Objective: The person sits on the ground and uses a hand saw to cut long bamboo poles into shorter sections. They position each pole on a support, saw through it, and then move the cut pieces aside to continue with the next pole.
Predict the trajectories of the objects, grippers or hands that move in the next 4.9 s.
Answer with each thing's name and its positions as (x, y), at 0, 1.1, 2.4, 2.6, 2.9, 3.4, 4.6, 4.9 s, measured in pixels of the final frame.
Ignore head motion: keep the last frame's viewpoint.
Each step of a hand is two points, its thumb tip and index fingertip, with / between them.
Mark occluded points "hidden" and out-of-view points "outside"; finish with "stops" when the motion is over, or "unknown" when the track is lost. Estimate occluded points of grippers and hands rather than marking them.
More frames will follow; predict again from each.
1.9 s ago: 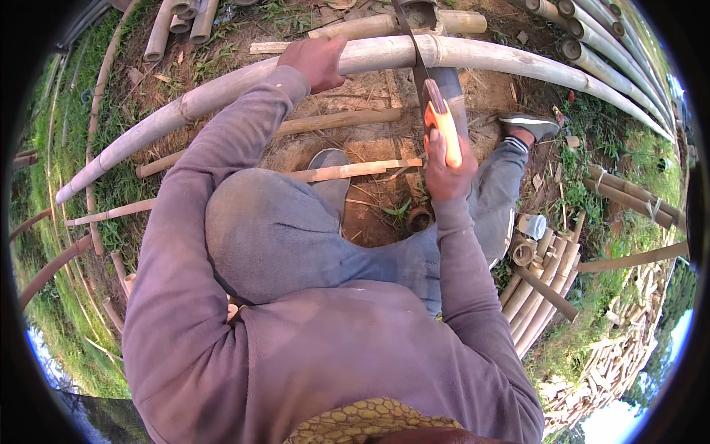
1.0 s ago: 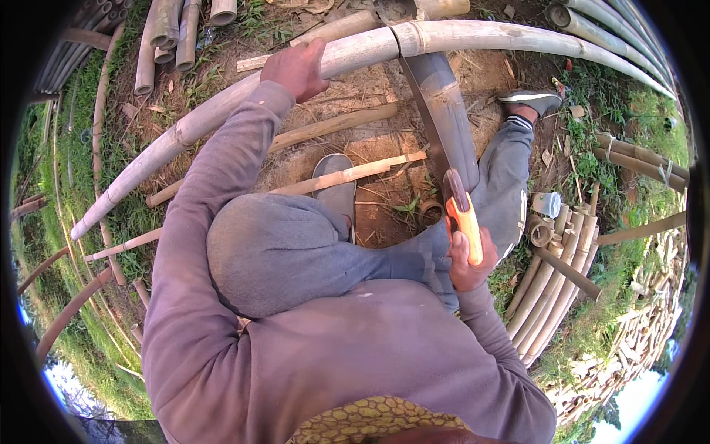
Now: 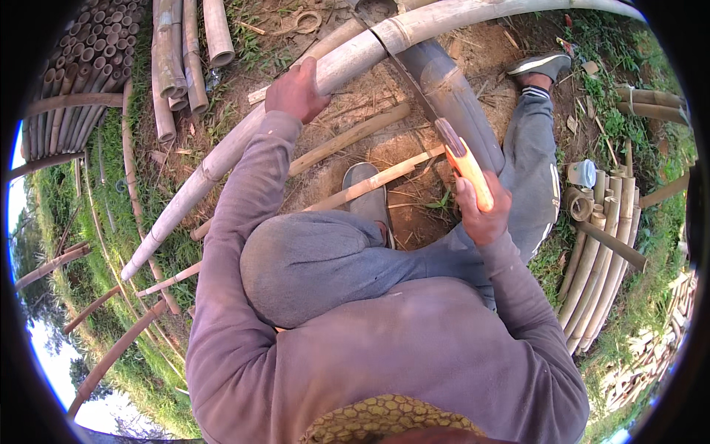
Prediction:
hand saw with orange handle: (430, 113) (273, 185) (273, 185) (273, 185) (273, 185) (273, 185) (411, 121) (416, 120)
shorter pale bamboo section: (233, 144) (219, 223) (253, 87) (276, 59) (325, 22) (236, 43) (146, 51) (146, 51)
long pale bamboo pole: (510, 6) outside outside outside outside outside outside (579, 11)
left hand: (326, 94)/(312, 67) (332, 164)/(303, 123) (294, 79)/(306, 73) (342, 57)/(353, 55) outside (300, 150)/(328, 142) (426, 56)/(415, 19) (347, 104)/(343, 58)
right hand: (458, 180)/(464, 179) (398, 140)/(402, 138) (578, 209)/(588, 185) (580, 245)/(588, 225) (539, 249)/(544, 216) (314, 148)/(320, 124) (409, 198)/(413, 190) (443, 157)/(443, 150)

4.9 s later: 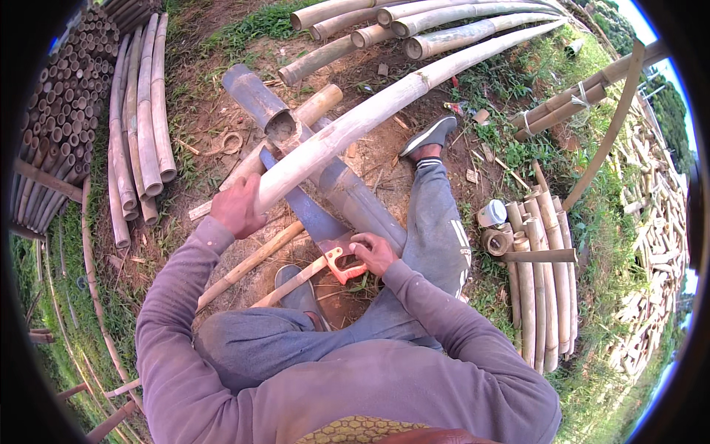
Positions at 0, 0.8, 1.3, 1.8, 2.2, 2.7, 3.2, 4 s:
long pale bamboo pole: (405, 92) (235, 183) (232, 205) (194, 251) stops
thin notched bamboo measuring strip: (272, 297) (272, 297) (217, 342) (191, 347) (167, 339) (152, 327) (178, 307) (186, 298)
left hand: (262, 219)/(255, 180) (138, 275)/(149, 258) (128, 303)/(136, 299) (249, 325)/(237, 310) (202, 326)/(193, 321) (182, 313)/(172, 308) (214, 287)/(203, 284) (236, 273)/(221, 267)
right hand: (351, 246)/(352, 240) (174, 267)/(181, 263) (329, 289)/(317, 270) (322, 270)/(314, 258) (297, 264)/(289, 249) (290, 241)/(272, 222) (336, 188)/(320, 166) (369, 165)/(353, 143)

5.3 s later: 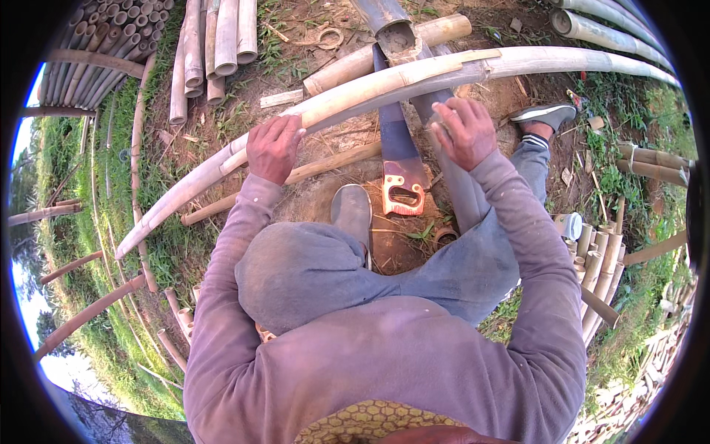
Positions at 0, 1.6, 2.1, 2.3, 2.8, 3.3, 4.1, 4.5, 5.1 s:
hand saw with orange handle: (398, 150) (524, 191) (520, 187) (517, 184) (515, 181) (551, 154) (539, 145) (530, 141) (496, 125)
long pale bamboo pole: (383, 95) (399, 78) (397, 76) (397, 70) (395, 69) (401, 72) (404, 67) (389, 69) (410, 62)
thin notched bamboo measuring strip: (316, 108) (321, 105) (319, 100) (316, 99) (314, 97) (311, 102) (350, 228) stops
left hand: (300, 132)/(298, 116) (293, 117)/(290, 102) (293, 111)/(292, 96) (292, 110)/(291, 96) (292, 108)/(290, 93) (292, 114)/(290, 98) (300, 124)/(295, 89) (329, 104)/(320, 62) (434, 54)/(402, 50)
right hand: (435, 126)/(438, 106) (546, 273)/(547, 262) (540, 262)/(540, 257) (536, 260)/(536, 257) (532, 259)/(531, 257) (562, 226)/(558, 228) (544, 214)/(541, 219) (533, 215)/(530, 217) (515, 204)/(529, 186)

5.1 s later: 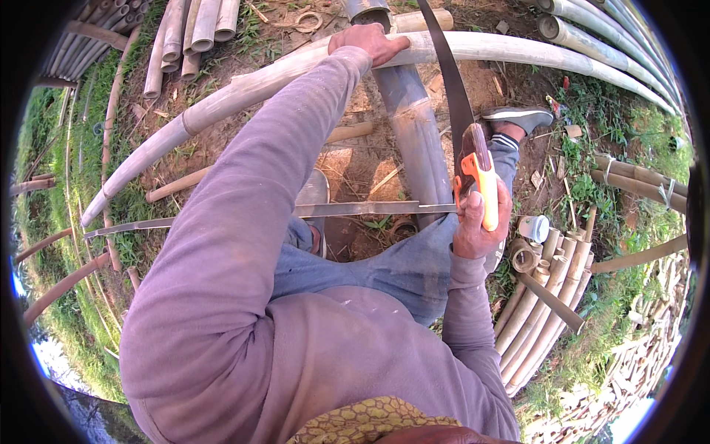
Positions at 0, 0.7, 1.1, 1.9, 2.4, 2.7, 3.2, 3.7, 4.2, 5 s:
hand saw with orange handle: (463, 117) (444, 112) (438, 89) (451, 142) (434, 70) (415, 72) (395, 75) (397, 94) (406, 157) (383, 47)
long pale bamboo pole: (383, 50) (375, 52) (377, 51) (368, 51) (267, 81) (335, 58) stops
left hand: (406, 43)/(376, 37) (409, 42)/(377, 34) (407, 42)/(376, 32) (414, 41)/(380, 35) (354, 82)/(345, 42) (330, 78)/(329, 49) (309, 83)/(304, 57) (310, 84)/(305, 59) (309, 86)/(303, 60) (307, 86)/(303, 54)
right hand: (475, 196)/(491, 179) (458, 186)/(474, 164) (454, 152)/(467, 133) (462, 198)/(472, 177) (465, 136)/(466, 126) (443, 136)/(451, 118) (410, 144)/(425, 125) (412, 172)/(431, 150) (410, 222)/(432, 198) (399, 109)/(418, 89)

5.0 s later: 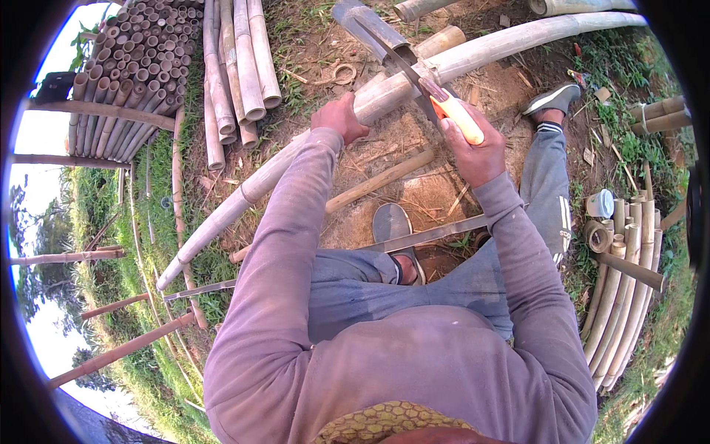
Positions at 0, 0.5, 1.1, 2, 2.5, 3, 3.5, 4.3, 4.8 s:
hand saw with orange handle: (416, 78) (424, 82) (421, 82) (470, 162) (415, 96) (429, 139) (404, 115) (446, 168) (456, 181)
long pale bamboo pole: (377, 100) (379, 98) (378, 96) (376, 100) (373, 101) (367, 112) (365, 113) (370, 109) (368, 108)
left hand: (362, 130)/(349, 103) (363, 131)/(350, 106) (365, 128)/(350, 104) (362, 127)/(349, 104) (354, 133)/(342, 110) (350, 137)/(338, 119) stops
right hand: (448, 127)/(457, 105) (459, 140)/(467, 116) (453, 130)/(461, 107) (490, 218)/(500, 193) (447, 152)/(459, 133) (459, 204)/(470, 195) (438, 160)/(448, 133) (468, 215)/(483, 184) (474, 236)/(487, 206)

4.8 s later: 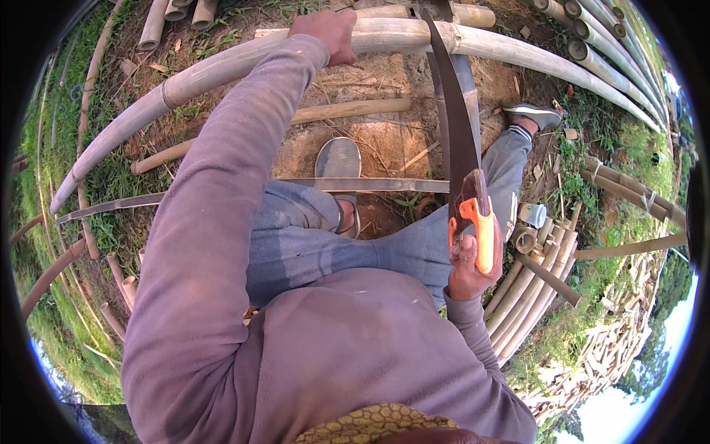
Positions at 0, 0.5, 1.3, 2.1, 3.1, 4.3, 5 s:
hand saw with orange handle: (465, 155) (458, 156) (453, 55) (451, 108) (442, 26) (444, 44) (453, 150)
right hand: (467, 217)/(484, 192) (460, 215)/(478, 192) (454, 116)/(467, 102) (452, 174)/(461, 171) (442, 77)/(450, 81) (443, 98)/(452, 103) (453, 214)/(461, 209)

